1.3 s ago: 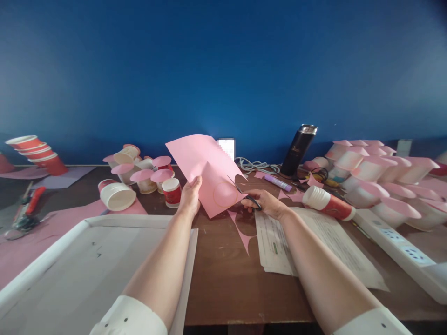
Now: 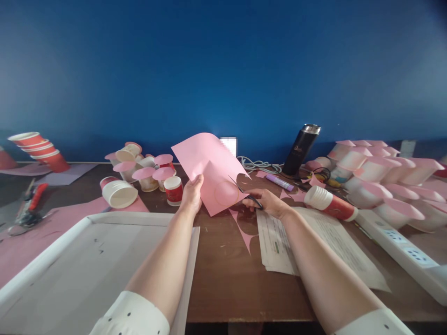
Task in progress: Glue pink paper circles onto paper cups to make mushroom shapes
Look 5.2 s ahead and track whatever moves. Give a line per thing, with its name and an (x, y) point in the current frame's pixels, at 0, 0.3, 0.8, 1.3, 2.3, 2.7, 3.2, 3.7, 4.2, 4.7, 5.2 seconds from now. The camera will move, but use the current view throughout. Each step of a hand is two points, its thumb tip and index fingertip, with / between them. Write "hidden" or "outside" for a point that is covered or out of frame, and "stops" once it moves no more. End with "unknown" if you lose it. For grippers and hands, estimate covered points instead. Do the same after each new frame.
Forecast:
pink paper sheet with traced circle: (211, 170) (211, 170) (211, 170) (216, 169) (214, 183) (212, 183) stops
black-handled scissors: (249, 195) (249, 196) (247, 195) (250, 193) (243, 193) (243, 194) (241, 196) (240, 196) stops
left hand: (203, 175)/(205, 171) (203, 175)/(205, 171) (203, 175)/(205, 172) (202, 173)/(205, 169) (209, 180)/(205, 173) (210, 183)/(204, 175) (209, 183)/(204, 176) (208, 183)/(205, 177) (207, 184)/(204, 177) stops
right hand: (243, 201)/(239, 197) (243, 202)/(239, 197) (243, 202)/(238, 197) (242, 196)/(242, 199) (236, 197)/(237, 202) (236, 198)/(233, 197) (235, 200)/(231, 194) (235, 201)/(231, 195) stops

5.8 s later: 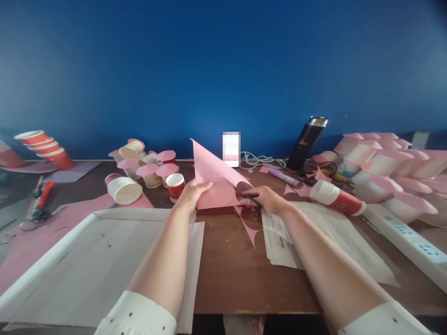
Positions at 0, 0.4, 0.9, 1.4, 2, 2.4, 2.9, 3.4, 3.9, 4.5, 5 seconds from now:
pink paper sheet with traced circle: (214, 177) (215, 177) (217, 173) (217, 173) (218, 174) (220, 169) (227, 156) (225, 157) (223, 157) stops
black-handled scissors: (245, 195) (245, 196) (247, 197) (247, 198) (247, 200) (243, 193) (241, 188) (237, 186) stops
left hand: (214, 183)/(212, 175) (214, 184)/(212, 175) (215, 185)/(214, 178) (214, 186)/(215, 180) (214, 187)/(214, 181) (197, 167)/(208, 169) (217, 173)/(218, 172) (223, 176)/(223, 178) stops
right hand: (240, 200)/(237, 199) (242, 201)/(240, 203) (244, 204)/(239, 202) (244, 206)/(240, 203) (244, 206)/(241, 206) (238, 197)/(234, 194) (233, 190)/(231, 185) stops

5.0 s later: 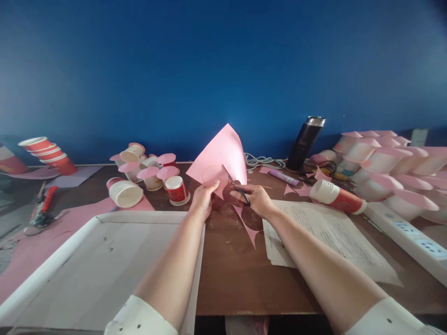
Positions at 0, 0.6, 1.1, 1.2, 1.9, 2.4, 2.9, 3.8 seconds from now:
pink paper sheet with traced circle: (221, 161) (220, 164) (221, 164) (222, 163) (225, 161) (232, 156) (239, 156) (231, 165)
left hand: (222, 179)/(223, 178) (215, 176)/(214, 178) stops

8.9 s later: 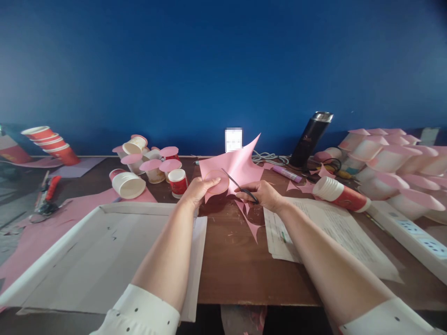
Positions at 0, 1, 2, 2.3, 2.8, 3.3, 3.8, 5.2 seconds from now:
pink paper sheet with traced circle: (234, 167) (234, 170) (234, 172) (234, 171) (251, 171) (251, 171) (251, 171) (235, 169)
left hand: (222, 178)/(221, 181) (224, 180)/(223, 181) (223, 179)/(223, 181) (220, 174)/(220, 177) (232, 147)/(230, 136) (251, 153)/(241, 140) (249, 143)/(240, 131) (223, 174)/(225, 179)

